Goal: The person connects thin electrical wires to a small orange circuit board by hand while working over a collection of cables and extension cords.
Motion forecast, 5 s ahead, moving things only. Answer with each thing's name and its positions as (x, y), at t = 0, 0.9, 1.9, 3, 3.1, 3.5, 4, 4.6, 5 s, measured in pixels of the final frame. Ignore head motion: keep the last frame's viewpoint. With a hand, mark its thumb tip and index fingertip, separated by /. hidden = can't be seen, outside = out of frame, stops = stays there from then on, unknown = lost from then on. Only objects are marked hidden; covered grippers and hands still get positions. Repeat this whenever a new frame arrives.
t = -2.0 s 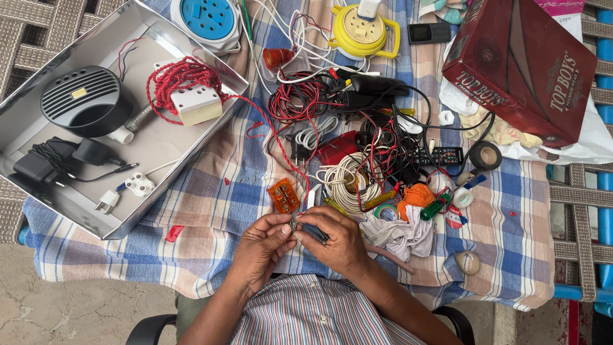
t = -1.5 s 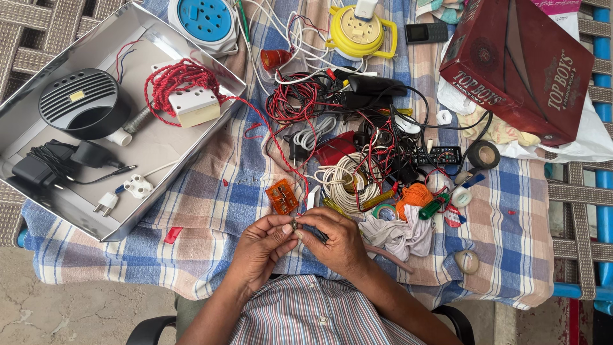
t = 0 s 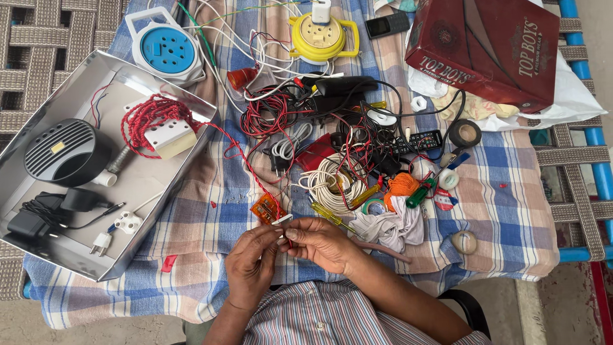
small white plastic connector cover: (283, 219) (283, 218) (284, 216) (288, 208) stops
left hand: (279, 241)/(278, 232) (277, 240)/(274, 228) (277, 239)/(276, 229) (269, 234)/(270, 229) (267, 232)/(270, 229) (268, 231)/(272, 226) (271, 234)/(273, 226) (269, 233)/(272, 224) (274, 238)/(276, 227)
right hand: (293, 230)/(283, 231) (292, 227)/(280, 226) (292, 226)/(280, 226) (284, 234)/(281, 227) (284, 234)/(281, 227) (283, 238)/(280, 226) (284, 237)/(282, 226) (293, 230)/(286, 223) (287, 238)/(282, 225)

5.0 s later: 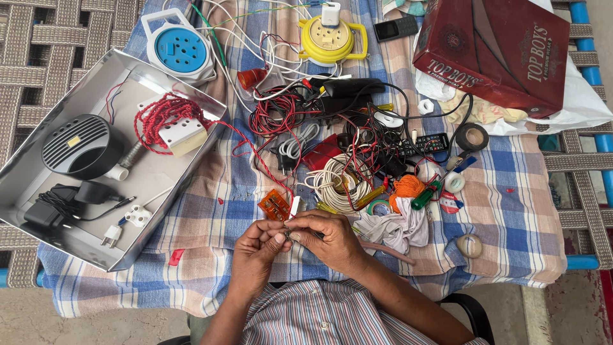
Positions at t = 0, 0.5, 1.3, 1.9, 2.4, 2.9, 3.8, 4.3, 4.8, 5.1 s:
small white plastic connector cover: (295, 206) (294, 208) (293, 210) (291, 214) (289, 215) (289, 216) (289, 214) (306, 202) (310, 201) (304, 201)
right hand: (293, 236)/(288, 224) (294, 234)/(290, 227) (297, 233)/(293, 225) (298, 233)/(292, 225) (299, 230)/(292, 227) (302, 226)/(291, 224) (299, 227)/(291, 224) (298, 234)/(295, 225) stops

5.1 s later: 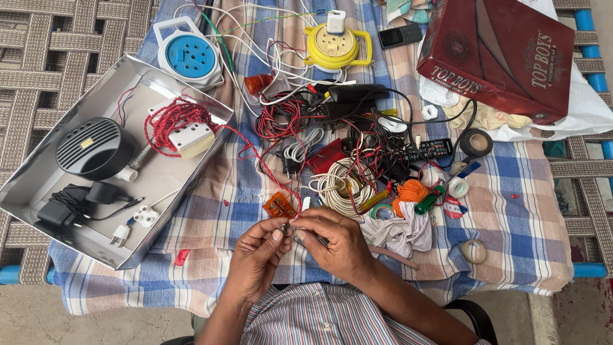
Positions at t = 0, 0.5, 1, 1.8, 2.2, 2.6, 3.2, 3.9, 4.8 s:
left hand: (278, 233)/(284, 222) (279, 235)/(288, 223) (285, 234)/(292, 224) (289, 233)/(291, 223) (291, 233)/(294, 226) (293, 233)/(296, 228) (292, 234)/(298, 228) (285, 228)/(290, 221) (287, 229)/(290, 218)
right hand: (301, 235)/(295, 223) (295, 235)/(290, 219) (297, 233)/(296, 222) (304, 228)/(301, 219) (303, 232)/(303, 225) (303, 235)/(306, 228) (307, 236)/(309, 231) (298, 228)/(296, 216) (298, 231)/(296, 221)

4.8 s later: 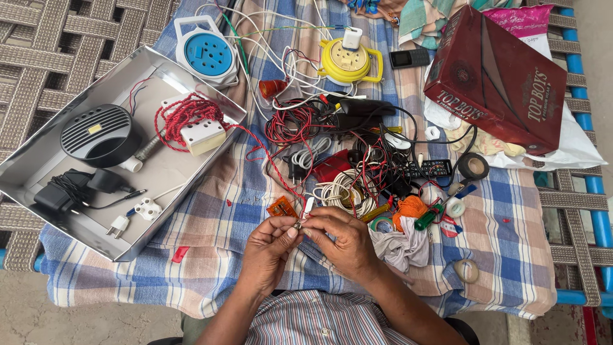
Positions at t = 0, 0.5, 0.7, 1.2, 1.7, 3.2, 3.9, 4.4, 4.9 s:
small metal terminal pin: (297, 226) (297, 224) (295, 221) (298, 221) (303, 224) (311, 219) stops
left hand: (292, 230)/(295, 220) (297, 232)/(297, 222) (295, 228)/(295, 218) (296, 228)/(298, 218) (299, 230)/(304, 219) (304, 224)/(306, 215) (300, 215)/(301, 211) (302, 214)/(302, 214) (305, 219)/(304, 221)
right hand: (305, 232)/(305, 222) (305, 233)/(298, 221) (321, 218)/(318, 203) (307, 232)/(299, 213) (311, 228)/(308, 217) (318, 225)/(315, 217) (312, 225)/(312, 218) (313, 229)/(316, 198) (315, 220)/(310, 213)

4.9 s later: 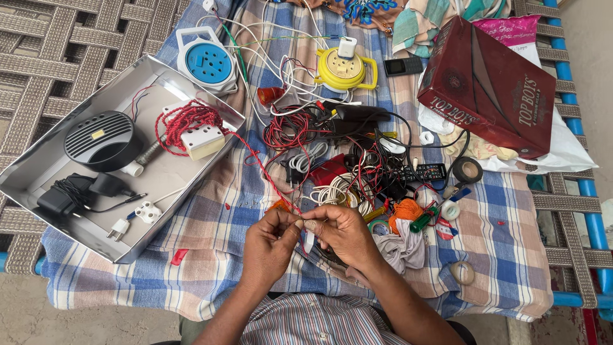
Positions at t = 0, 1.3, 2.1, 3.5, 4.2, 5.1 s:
left hand: (300, 224)/(299, 226) (291, 219)/(300, 224) (299, 228)/(296, 226) (291, 228)/(295, 227) (294, 229)/(295, 230) (291, 245)/(298, 230)

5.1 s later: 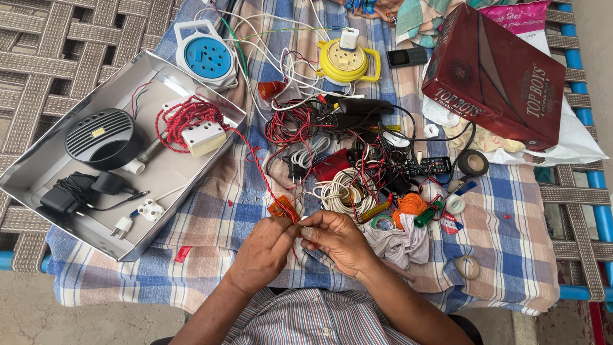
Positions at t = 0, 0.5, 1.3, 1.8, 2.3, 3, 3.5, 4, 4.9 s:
small white plastic connector cover: (308, 214) (307, 216) (295, 228) (300, 222) (301, 220) (299, 225) (299, 223) (300, 223) (304, 208)
small metal terminal pin: (298, 228) (296, 230) (288, 240) (290, 242) (290, 243) (292, 241) (291, 241) (293, 242) (296, 215)
left hand: (289, 241)/(296, 227) (292, 236)/(288, 236) (283, 246)/(281, 239) (282, 244)/(289, 246) (285, 244)/(286, 247) (283, 250)/(281, 240) (286, 246)/(287, 244) (286, 246)/(286, 247) (276, 216)/(267, 204)
right hand: (308, 231)/(301, 226) (306, 236)/(300, 227) (300, 247)/(295, 240) (300, 248)/(297, 241) (294, 248)/(294, 240) (300, 246)/(293, 241) (300, 247)/(294, 239) (297, 248)/(293, 238) (300, 219)/(296, 211)

